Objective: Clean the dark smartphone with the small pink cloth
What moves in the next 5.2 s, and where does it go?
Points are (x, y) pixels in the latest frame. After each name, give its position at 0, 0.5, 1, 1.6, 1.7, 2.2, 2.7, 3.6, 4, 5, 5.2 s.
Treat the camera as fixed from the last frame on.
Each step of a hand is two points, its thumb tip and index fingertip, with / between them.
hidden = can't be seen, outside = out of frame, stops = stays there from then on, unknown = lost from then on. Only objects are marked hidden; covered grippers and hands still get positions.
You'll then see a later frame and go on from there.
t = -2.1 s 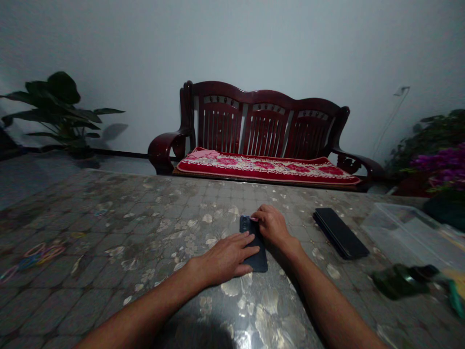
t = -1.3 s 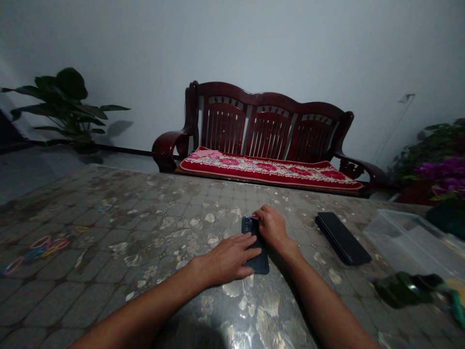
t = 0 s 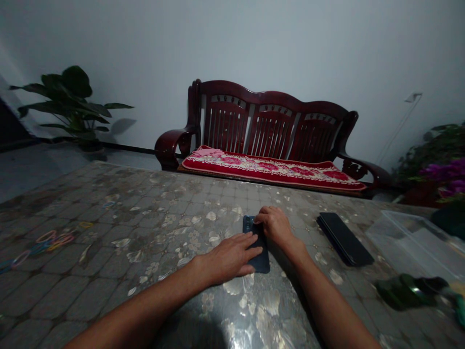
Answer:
dark smartphone with blue back: (256, 243) (256, 244) (256, 244) (254, 244) (254, 245) (254, 247) (249, 230) (253, 243) stops
small pink cloth: (256, 222) (252, 228) (260, 227) (264, 234) (268, 232) (267, 225) (264, 217) (257, 224) (254, 220) (248, 224) (248, 224)
left hand: (252, 273)/(260, 253) (252, 272)/(261, 253) (250, 272)/(261, 252) (238, 244)/(263, 219) (237, 245)/(266, 227) (241, 250)/(260, 228) (246, 242)/(234, 230) (240, 277)/(249, 265) (243, 268)/(252, 259) (242, 261)/(255, 258) (242, 261)/(255, 258)
right hand: (262, 221)/(255, 224) (258, 226)/(251, 229) (265, 225)/(257, 228) (265, 233)/(262, 234) (267, 235)/(266, 235) (273, 227)/(265, 227) (271, 218)/(263, 217) (261, 225)/(256, 226) (258, 221)/(253, 222) (252, 223)/(247, 225) (254, 223)/(247, 225)

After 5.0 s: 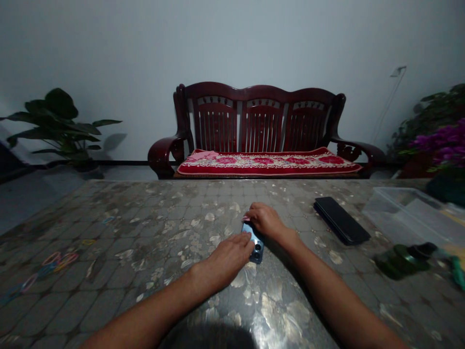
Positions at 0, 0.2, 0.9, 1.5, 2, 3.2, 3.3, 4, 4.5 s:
dark smartphone with blue back: (254, 239) (253, 239) (253, 236) (253, 236) (253, 231) (246, 223) (243, 224) (238, 219) (245, 214)
small pink cloth: (246, 219) (246, 219) (254, 218) (255, 217) (256, 212) (255, 205) (251, 209) (249, 208) (259, 202)
left hand: (242, 255)/(255, 250) (242, 255)/(255, 251) (241, 256)/(257, 248) (256, 269)/(256, 249) (260, 257)/(258, 244) (240, 233)/(247, 227) (239, 231)/(244, 230) (232, 226)/(239, 217) (237, 222)/(237, 219)
right hand: (250, 217)/(245, 221) (251, 217)/(245, 220) (258, 219)/(252, 220) (258, 218)/(253, 218) (258, 212)/(255, 214) (259, 206)/(251, 206) (255, 212)/(247, 211) (252, 213)/(244, 211) (261, 204)/(253, 202)

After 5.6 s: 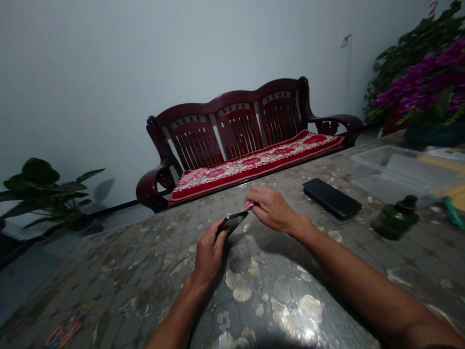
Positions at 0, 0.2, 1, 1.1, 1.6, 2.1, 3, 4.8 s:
dark smartphone with blue back: (230, 225) (231, 224) (233, 224) (233, 224) (232, 225) (233, 226) (221, 220) (243, 243)
small pink cloth: (248, 206) (247, 208) (247, 211) (246, 213) (245, 215) (245, 217) (240, 207) (241, 226)
left hand: (225, 229)/(229, 223) (226, 230)/(230, 224) (225, 233)/(230, 225) (225, 234)/(230, 224) (225, 235)/(230, 224) (225, 235)/(232, 224) (216, 230)/(215, 220) (235, 230)/(235, 220)
right hand: (253, 204)/(248, 210) (252, 206)/(247, 213) (252, 209)/(248, 216) (250, 210)/(247, 217) (250, 213)/(245, 218) (248, 215)/(245, 221) (244, 206)/(232, 210) (246, 227)/(243, 231)

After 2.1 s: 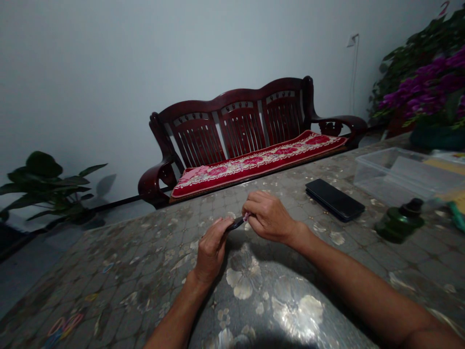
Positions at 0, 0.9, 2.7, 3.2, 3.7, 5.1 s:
dark smartphone with blue back: (235, 224) (224, 218) (244, 241) (245, 241) (246, 240) (242, 242)
small pink cloth: (247, 215) (243, 205) (243, 224) (243, 225) (242, 225) (238, 223)
left hand: (227, 233)/(234, 222) (218, 227)/(218, 217) (236, 228)/(236, 218) (237, 238)/(235, 224) (238, 244)/(239, 230) (244, 268)/(254, 262)
right hand: (250, 213)/(247, 219) (246, 205)/(235, 208) (248, 226)/(245, 229) (249, 226)/(243, 229) (248, 226)/(243, 229) (243, 223)/(238, 225)

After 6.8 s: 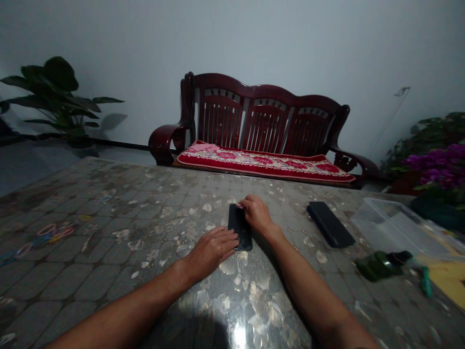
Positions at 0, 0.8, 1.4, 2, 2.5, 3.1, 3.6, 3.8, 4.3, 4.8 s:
small pink cloth: (240, 206) (240, 209) (242, 210) (243, 211) (241, 207) (231, 214) (234, 218) (240, 209) (242, 210) (243, 218)
right hand: (245, 207)/(238, 208) (246, 209)/(238, 210) (247, 211)/(240, 212) (249, 213)/(240, 212) (248, 209)/(238, 209) (238, 214)/(229, 216) (236, 219)/(232, 220) (240, 211)/(236, 212) (247, 210)/(241, 211) (247, 218)/(241, 219)

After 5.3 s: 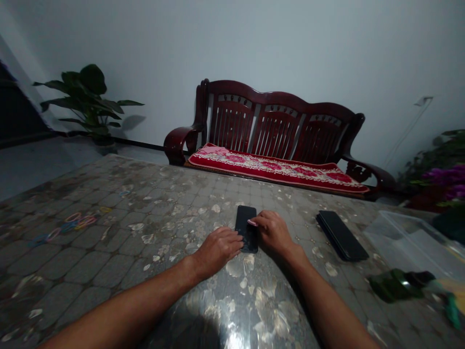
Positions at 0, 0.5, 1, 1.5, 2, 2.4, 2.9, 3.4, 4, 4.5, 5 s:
small pink cloth: (252, 223) (249, 224) (252, 210) (248, 211) (243, 214) (246, 206) (245, 212) (245, 220) (250, 215) (250, 227) (251, 210)
right hand: (258, 223)/(250, 224) (255, 225)/(248, 225) (255, 211)/(251, 212) (253, 212)/(245, 212) (247, 215)/(241, 218) (249, 207)/(245, 210) (250, 213)/(243, 214) (250, 221)/(242, 222) (255, 217)/(247, 217) (257, 228)/(247, 231) (256, 213)/(249, 213)

